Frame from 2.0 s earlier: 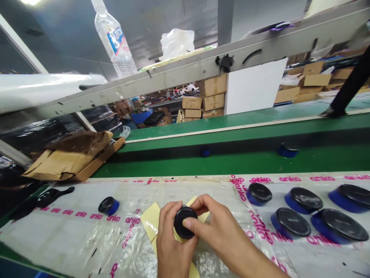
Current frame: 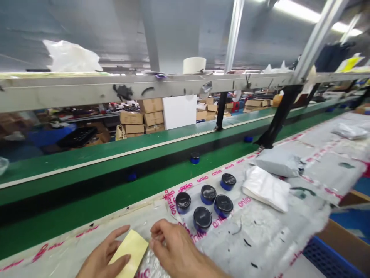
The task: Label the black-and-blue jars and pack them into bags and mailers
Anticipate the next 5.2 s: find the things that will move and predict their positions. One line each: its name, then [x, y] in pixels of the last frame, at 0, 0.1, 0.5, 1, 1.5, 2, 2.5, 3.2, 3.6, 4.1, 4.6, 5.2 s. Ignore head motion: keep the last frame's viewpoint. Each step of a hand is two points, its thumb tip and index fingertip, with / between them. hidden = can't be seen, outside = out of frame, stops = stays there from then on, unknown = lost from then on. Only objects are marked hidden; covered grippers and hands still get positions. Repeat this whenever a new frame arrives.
black-and-blue jar: [132, 176] [132, 176] [132, 176] [132, 176] [132, 176] [132, 176] [132, 176] [132, 176] [132, 176] [106, 183] [119, 214] [144, 250]
yellow label backing sheet: [129, 253] [131, 256] [142, 273] outside outside outside outside [151, 266] [127, 269] outside stops
right hand: [154, 243]/[151, 234] [157, 240]/[154, 227] [163, 244]/[155, 243] [162, 249]/[153, 249] [163, 250]/[154, 252] [165, 255]/[159, 262] [166, 254]/[161, 262] [168, 256]/[159, 265] [161, 243]/[163, 243] [168, 242]/[171, 244] [164, 237]/[169, 239] [166, 244]/[171, 249]

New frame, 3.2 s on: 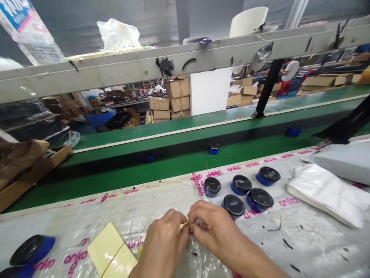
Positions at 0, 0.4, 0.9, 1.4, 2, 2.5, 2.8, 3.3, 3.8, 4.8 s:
black-and-blue jar: [150, 158] [150, 158] [142, 155] [165, 178] [195, 218] [206, 228] [198, 230] [195, 227] [193, 225] [193, 224]
yellow label backing sheet: [183, 229] [163, 225] [149, 227] stops
left hand: [182, 223]/[186, 229] [168, 202]/[168, 185] [148, 156]/[143, 152] [158, 178]/[160, 171] [173, 195]/[179, 194] [182, 204]/[187, 199] [175, 203]/[181, 196] stops
right hand: [198, 225]/[190, 229] [192, 213]/[193, 214] [198, 214]/[201, 217] [198, 209]/[201, 212] [201, 215]/[205, 221] [206, 227]/[209, 232] [200, 228]/[206, 232] [198, 228]/[202, 234] [195, 227]/[198, 232] [197, 225]/[197, 234]

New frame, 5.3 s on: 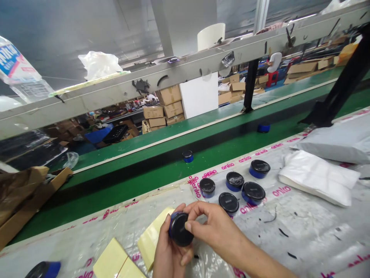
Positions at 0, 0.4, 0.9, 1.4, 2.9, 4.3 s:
black-and-blue jar: [181, 229] [186, 231] [201, 232] [287, 198] [277, 198] [277, 198]
black-and-blue jar: [188, 156] [188, 156] [188, 156] [188, 156] [157, 201] [132, 221]
yellow label backing sheet: [151, 238] [151, 238] [151, 238] [151, 238] [151, 238] [160, 242]
left hand: [173, 214]/[180, 205] [177, 214]/[191, 211] [186, 214]/[198, 212] [185, 200]/[182, 196] [166, 207]/[157, 185] [165, 225]/[166, 208]
right hand: [188, 225]/[192, 229] [191, 226]/[187, 215] [210, 249]/[199, 220] [288, 201]/[288, 184] [186, 216]/[182, 205] [181, 220]/[177, 209]

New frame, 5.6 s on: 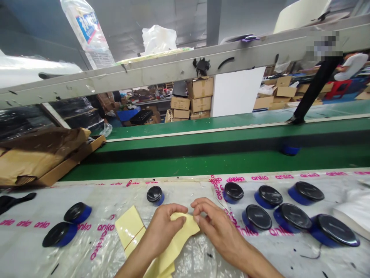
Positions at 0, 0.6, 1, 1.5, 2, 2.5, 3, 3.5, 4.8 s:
black-and-blue jar: [155, 195] [154, 196] [157, 197] [171, 201] [173, 201] [177, 201] [181, 201] [182, 203] [185, 201]
left hand: [183, 218]/[188, 212] [158, 201]/[148, 181] [162, 203]/[157, 187] [179, 209]/[173, 193] [183, 210]/[176, 188] [185, 212]/[178, 186] [180, 208]/[178, 186] [186, 211]/[185, 190] [190, 206]/[185, 189]
right hand: [197, 216]/[195, 221] [194, 209]/[195, 213] [188, 209]/[189, 212] [186, 201]/[187, 207] [186, 200]/[186, 206] [189, 198]/[190, 203] [189, 200]/[192, 206] [191, 203]/[196, 209] [192, 202]/[192, 205]

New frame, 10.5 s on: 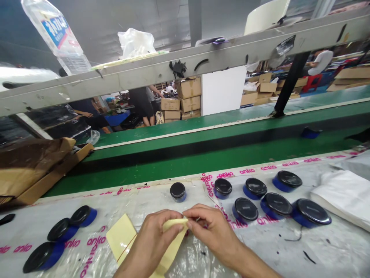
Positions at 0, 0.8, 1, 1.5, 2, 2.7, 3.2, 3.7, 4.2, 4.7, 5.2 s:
black-and-blue jar: [178, 192] [178, 192] [178, 192] [178, 192] [178, 192] [178, 192] [178, 192] [179, 192] [185, 197] [189, 197] [188, 197]
yellow label backing sheet: [172, 243] [175, 237] [175, 237] [180, 228] [176, 235] [173, 252] [181, 225] [163, 242] stops
left hand: [185, 222]/[188, 226] [182, 225]/[185, 232] [182, 225]/[185, 230] [177, 229]/[182, 230] [180, 227]/[183, 229] [180, 229]/[185, 227] [176, 227]/[179, 228] [185, 197]/[176, 185] [189, 208]/[182, 183] [188, 205]/[190, 191] [189, 206]/[189, 189]
right hand: [187, 222]/[178, 217] [191, 227]/[187, 230] [192, 228]/[187, 232] [195, 232]/[188, 234] [193, 226]/[184, 222] [192, 230]/[187, 234] [193, 230]/[185, 233] [196, 209]/[195, 210] [199, 198]/[199, 204] [198, 197]/[198, 203] [200, 200]/[198, 204]

